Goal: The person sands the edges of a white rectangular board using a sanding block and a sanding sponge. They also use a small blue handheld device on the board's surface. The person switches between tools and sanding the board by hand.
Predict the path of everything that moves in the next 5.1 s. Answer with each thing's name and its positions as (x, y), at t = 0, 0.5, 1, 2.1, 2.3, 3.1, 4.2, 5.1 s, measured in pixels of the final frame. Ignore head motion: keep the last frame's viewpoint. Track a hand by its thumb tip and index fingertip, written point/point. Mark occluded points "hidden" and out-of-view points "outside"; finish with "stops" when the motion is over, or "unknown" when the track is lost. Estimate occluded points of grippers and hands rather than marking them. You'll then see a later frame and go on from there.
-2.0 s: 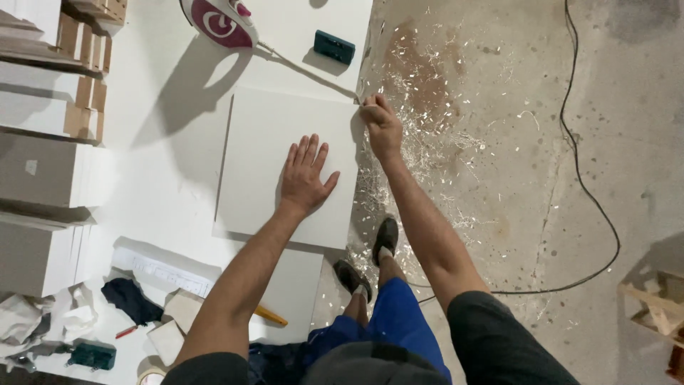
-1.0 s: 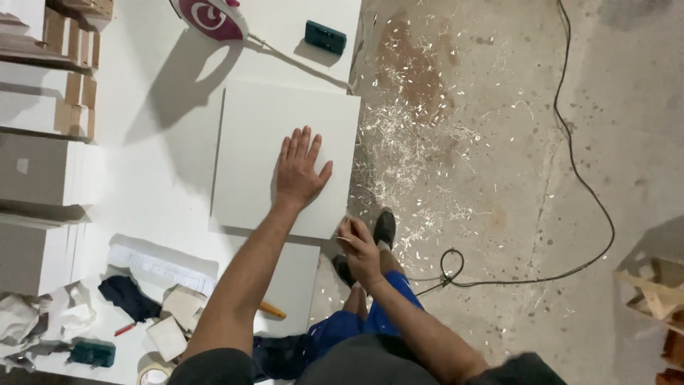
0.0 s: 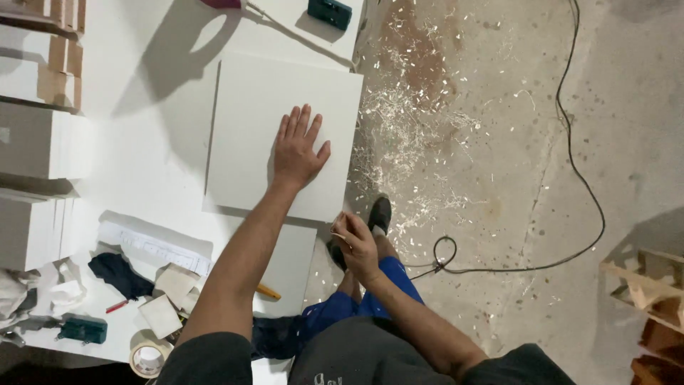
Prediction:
wooden sanding block with sandpaper: (340, 228) (292, 246) (288, 247) (288, 247) (288, 247) (288, 247) (288, 247) (263, 243)
yellow scraper: (266, 291) (266, 291) (271, 304) (329, 229) (335, 212) (358, 118) (394, 209) (286, 279)
left hand: (328, 143)/(320, 117) (328, 146)/(322, 121) (328, 145)/(321, 119) (330, 145)/(323, 119) (328, 143)/(323, 118) (328, 142)/(323, 117) (382, 145)/(376, 153) (232, 242)/(233, 241)
right hand: (333, 233)/(333, 223) (259, 269)/(258, 263) (265, 314)/(271, 293) (330, 221)/(326, 223) (336, 202)/(334, 205) (358, 103)/(355, 108) (394, 219)/(402, 205) (266, 275)/(261, 247)

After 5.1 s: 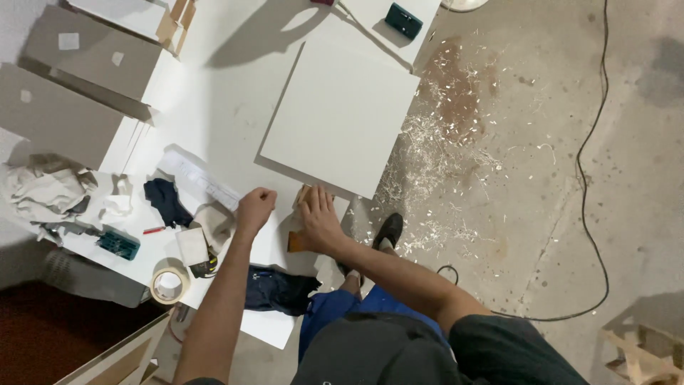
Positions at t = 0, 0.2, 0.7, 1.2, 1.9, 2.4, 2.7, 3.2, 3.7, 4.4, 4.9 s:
wooden sanding block with sandpaper: (307, 198) (304, 198) (311, 201) (331, 200) (347, 203) (359, 207) (354, 202) (363, 205) (410, 187) (398, 158) (404, 140)
left hand: (276, 195)/(275, 196) (292, 196)/(291, 195) (316, 195)/(303, 190) (333, 200)/(329, 191) (344, 198)/(340, 192) (353, 204)/(350, 194) (354, 200)/(356, 194) (364, 205)/(362, 199) (373, 130)/(363, 118) (387, 125)/(379, 101) (387, 125)/(381, 101)
right hand: (298, 231)/(301, 204) (309, 223)/(306, 203) (312, 216)/(310, 201) (332, 215)/(330, 204) (350, 214)/(351, 199) (349, 227)/(358, 196) (351, 220)/(350, 191) (353, 216)/(356, 198) (419, 177)/(410, 174) (385, 163)/(387, 153) (396, 146)/(395, 141)

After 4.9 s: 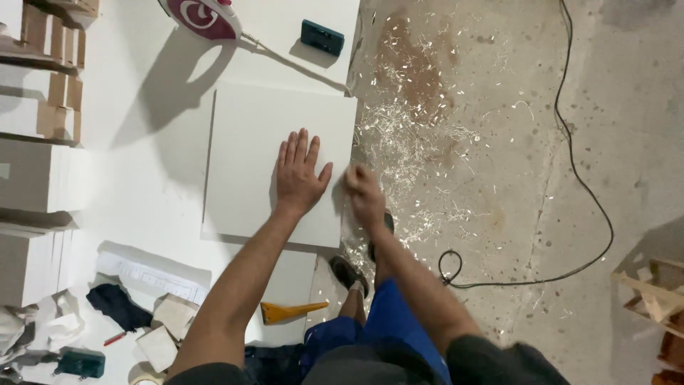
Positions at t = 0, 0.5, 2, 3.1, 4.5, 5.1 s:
wooden sanding block with sandpaper: (352, 180) (358, 113) (340, 229) (354, 109) (345, 165) (320, 270)
right hand: (347, 183)/(344, 177) (351, 114)/(350, 105) (332, 229)/(332, 225) (344, 113)/(345, 107) (337, 161)/(339, 155) (318, 282)/(310, 279)

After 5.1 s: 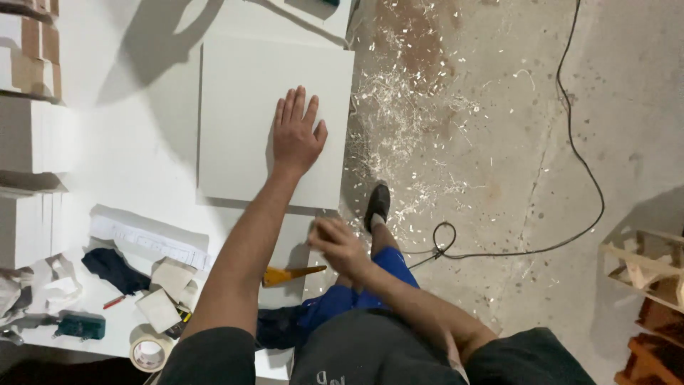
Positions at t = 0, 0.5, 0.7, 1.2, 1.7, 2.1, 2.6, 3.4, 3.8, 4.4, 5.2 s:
wooden sanding block with sandpaper: (318, 232) (287, 241) (287, 241) (287, 241) (287, 241) (287, 241) (287, 241) (287, 241) (287, 241) (287, 241) (264, 201)
yellow scraper: (287, 275) (283, 278) (286, 274) (326, 226) (323, 225) (338, 176) (348, 114) (396, 148) (356, 225) (265, 273) (284, 271)
left hand: (322, 122)/(316, 98) (320, 123)/(315, 100) (322, 123)/(316, 100) (321, 122)/(316, 99) (322, 122)/(316, 99) (319, 121)/(317, 100) (319, 121)/(317, 99) (383, 125)/(383, 119) (337, 208)/(332, 215) (226, 241)/(227, 254) (256, 203)/(257, 200)
right hand: (316, 244)/(308, 240) (280, 285)/(289, 266) (295, 274)/(294, 266) (320, 226)/(315, 222) (323, 219)/(313, 221) (336, 166)/(328, 168) (344, 102)/(336, 108) (397, 156)/(399, 140) (362, 241)/(356, 222) (269, 282)/(262, 273) (312, 220)/(305, 189)

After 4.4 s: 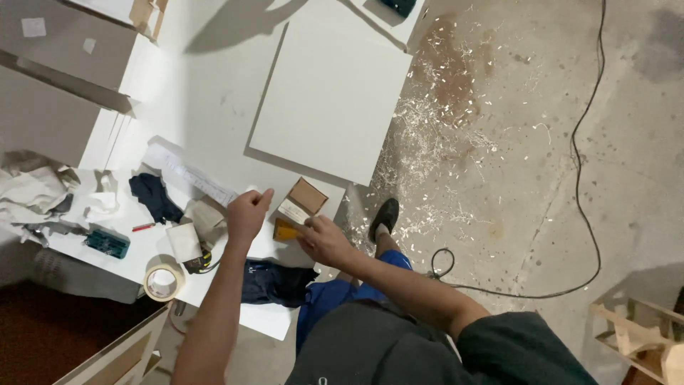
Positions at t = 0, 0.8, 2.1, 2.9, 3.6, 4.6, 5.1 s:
wooden sanding block with sandpaper: (303, 201) (313, 164) (320, 99) (321, 101) (321, 103) (358, 153) (376, 193)
yellow scraper: (294, 232) (315, 230) stops
left hand: (270, 192)/(266, 206) (309, 161)/(309, 160) (315, 93)/(310, 103) (315, 95)/(310, 104) (316, 98)/(312, 108) (360, 147)/(352, 150) (382, 194)/(378, 193)
right hand: (298, 239)/(295, 228) (354, 186)/(353, 160) (337, 213)/(345, 192) (387, 141)/(384, 146) (415, 57)/(407, 71) (376, 193)/(402, 156) (373, 215)/(379, 181)

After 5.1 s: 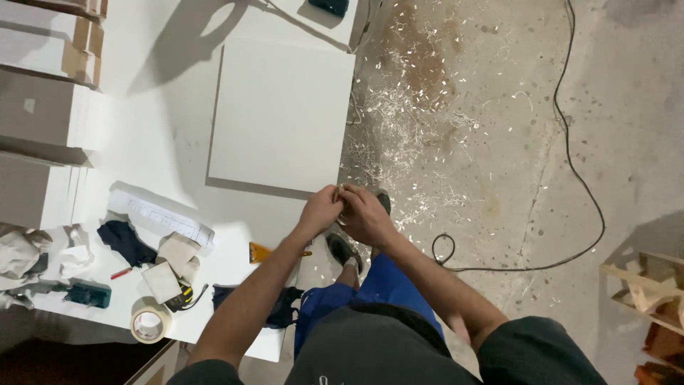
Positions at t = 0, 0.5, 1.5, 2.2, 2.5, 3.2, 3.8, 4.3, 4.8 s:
wooden sanding block with sandpaper: (341, 201) (343, 203) (340, 177) (344, 165) (341, 159) (355, 92) (354, 59) (346, 116) (345, 129)
left hand: (343, 203)/(341, 202) (346, 202)/(342, 205) (322, 137)/(304, 113) (322, 137)/(304, 112) (321, 137)/(304, 112) (325, 140)/(315, 115) (325, 137)/(316, 113) stops
right hand: (340, 224)/(338, 191) (339, 215)/(338, 193) (333, 180)/(335, 170) (336, 177)/(336, 167) (337, 165)/(337, 158) (347, 96)/(344, 92) (346, 68)/(345, 64) (340, 119)/(340, 111) (338, 133)/(337, 125)

